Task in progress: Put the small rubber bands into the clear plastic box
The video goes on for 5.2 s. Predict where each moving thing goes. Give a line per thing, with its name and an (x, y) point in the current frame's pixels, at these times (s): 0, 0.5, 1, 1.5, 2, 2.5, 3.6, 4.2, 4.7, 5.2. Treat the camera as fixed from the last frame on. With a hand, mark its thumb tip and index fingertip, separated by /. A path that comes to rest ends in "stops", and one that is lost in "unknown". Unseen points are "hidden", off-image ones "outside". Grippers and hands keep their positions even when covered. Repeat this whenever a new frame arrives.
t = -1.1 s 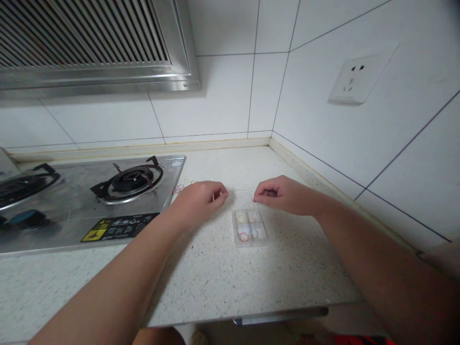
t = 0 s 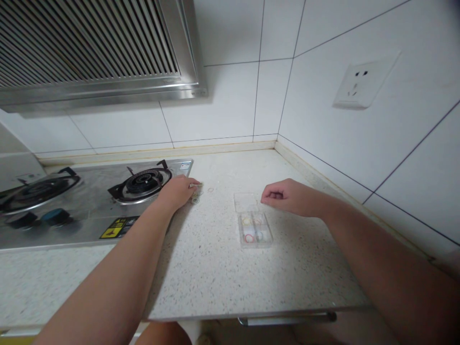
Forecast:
yellow rubber band: hidden (197, 188) (201, 180) (241, 193) (249, 193) (249, 193) (250, 196) (250, 191) stops
left hand: (196, 187)/(199, 185) (197, 189)/(196, 190) (199, 179)/(198, 184) (238, 188)/(237, 195) (247, 191)/(247, 198) (248, 189)/(247, 196) (247, 184)/(251, 202) (248, 189)/(245, 203) stops
right hand: (263, 202)/(265, 205) (263, 204)/(265, 206) (264, 204)/(266, 207) (253, 198)/(250, 197) (250, 196)/(253, 198) (251, 196)/(254, 197) (254, 198)/(256, 197) (255, 197)/(255, 191) (252, 202)/(248, 189) (253, 199)/(251, 189)

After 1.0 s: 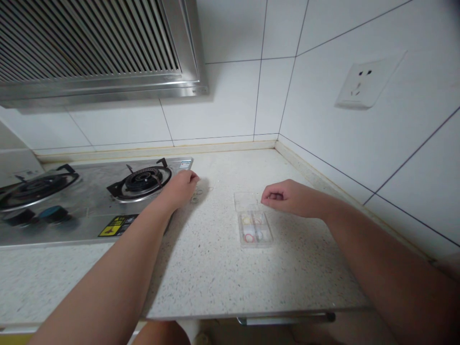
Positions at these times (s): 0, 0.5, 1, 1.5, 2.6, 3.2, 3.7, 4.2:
yellow rubber band: (201, 179) (241, 193) (249, 193) (250, 193) (251, 196) (251, 190) stops
left hand: (199, 178)/(198, 183) (239, 187)/(238, 195) (248, 190)/(247, 197) (248, 189)/(248, 196) (247, 184)/(251, 202) (248, 188)/(245, 203) stops
right hand: (264, 204)/(266, 206) (253, 198)/(250, 196) (251, 196)/(254, 198) (251, 195)/(255, 197) (255, 197)/(257, 196) (255, 197)/(256, 190) (252, 201)/(249, 188) (253, 198)/(251, 188)

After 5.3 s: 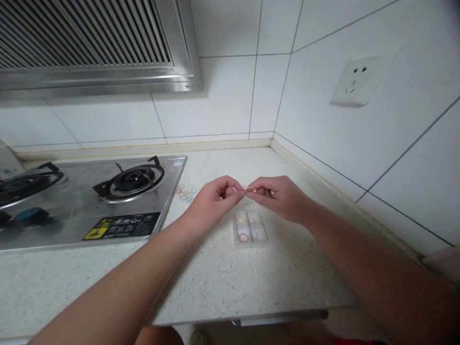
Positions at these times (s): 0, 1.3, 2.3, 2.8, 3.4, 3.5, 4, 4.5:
yellow rubber band: (245, 192) (246, 193) (241, 216) stops
left hand: (246, 192)/(243, 194) (244, 192)/(241, 195) (238, 216)/(240, 220) (211, 188)/(210, 190) (176, 186)/(177, 185) (176, 190)/(178, 189) (175, 194)/(177, 193) (183, 179)/(183, 181)
right hand: (248, 196)/(247, 197) (249, 195)/(250, 196) (253, 191)/(254, 194) (257, 189)/(257, 191) (258, 192)/(257, 194) stops

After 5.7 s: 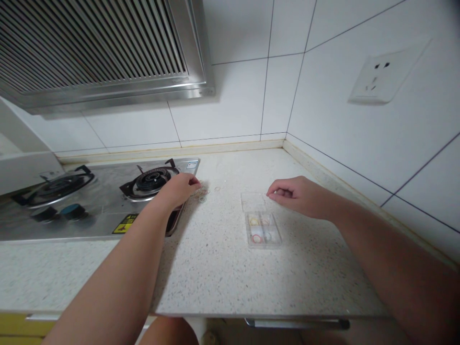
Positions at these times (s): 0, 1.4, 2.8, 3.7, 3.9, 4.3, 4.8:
pink rubber band: (201, 185) (256, 195) (259, 198) stops
left hand: (200, 185)/(198, 187) (256, 193)/(253, 201) (262, 197)/(257, 211) (259, 195)/(255, 205) (261, 198)/(256, 207) (262, 199)/(256, 209) (260, 196)/(257, 203)
right hand: (271, 197)/(271, 199) (260, 197)/(260, 200) (262, 197)/(261, 199) stops

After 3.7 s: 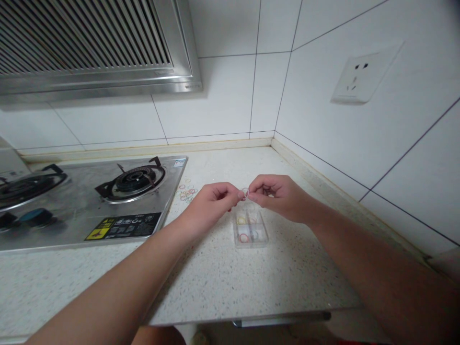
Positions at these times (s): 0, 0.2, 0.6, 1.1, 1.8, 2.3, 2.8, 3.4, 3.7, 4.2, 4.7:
pink rubber band: (246, 195) (247, 196) (248, 196) (247, 195) (245, 226) (245, 237) stops
left hand: (246, 194)/(242, 204) (248, 196)/(243, 206) (248, 198)/(243, 207) (246, 195)/(243, 202) (241, 224)/(239, 230) (241, 236)/(241, 240) (238, 219)/(234, 225) (182, 171)/(179, 177) (189, 184)/(186, 186) (187, 186)/(185, 188) (192, 193)/(192, 193)
right hand: (248, 198)/(250, 198) (249, 196)/(248, 197) (250, 196)/(250, 197) (250, 197)/(251, 198) (252, 193)/(253, 195) (251, 194)/(253, 197) (253, 194)/(255, 197) (262, 192)/(261, 194) (262, 192)/(262, 194) (262, 194)/(263, 196) (262, 196)/(263, 197)

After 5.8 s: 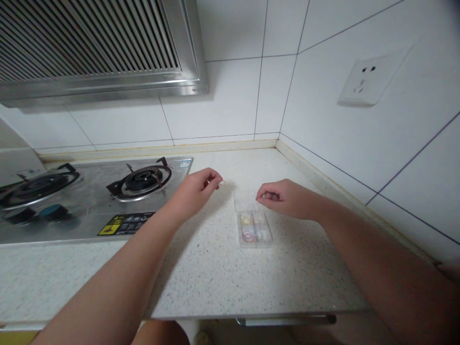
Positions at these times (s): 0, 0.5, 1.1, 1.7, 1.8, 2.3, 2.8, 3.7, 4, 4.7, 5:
peach-pink rubber band: (223, 182) (248, 190) (252, 189) (252, 191) (251, 192) (251, 193) (252, 194) (249, 194) (250, 192) (251, 195) (251, 196)
left hand: (221, 179)/(221, 183) (245, 191)/(246, 192) (249, 196)/(252, 195) (249, 193)/(247, 187) (250, 194)/(248, 194) (250, 195)/(250, 197) (250, 197)/(249, 197) (248, 199)/(248, 199) (247, 197)/(247, 197) (250, 198)/(246, 199) (251, 198)/(245, 200)
right hand: (259, 201)/(260, 203) (252, 201)/(249, 202) (253, 194)/(253, 196) (254, 196)/(254, 198) (253, 196)/(253, 198) (254, 195)/(254, 195) (253, 199)/(257, 196) (254, 197)/(252, 197) (254, 196)/(252, 196) (254, 198)/(257, 196) (253, 201)/(257, 197)

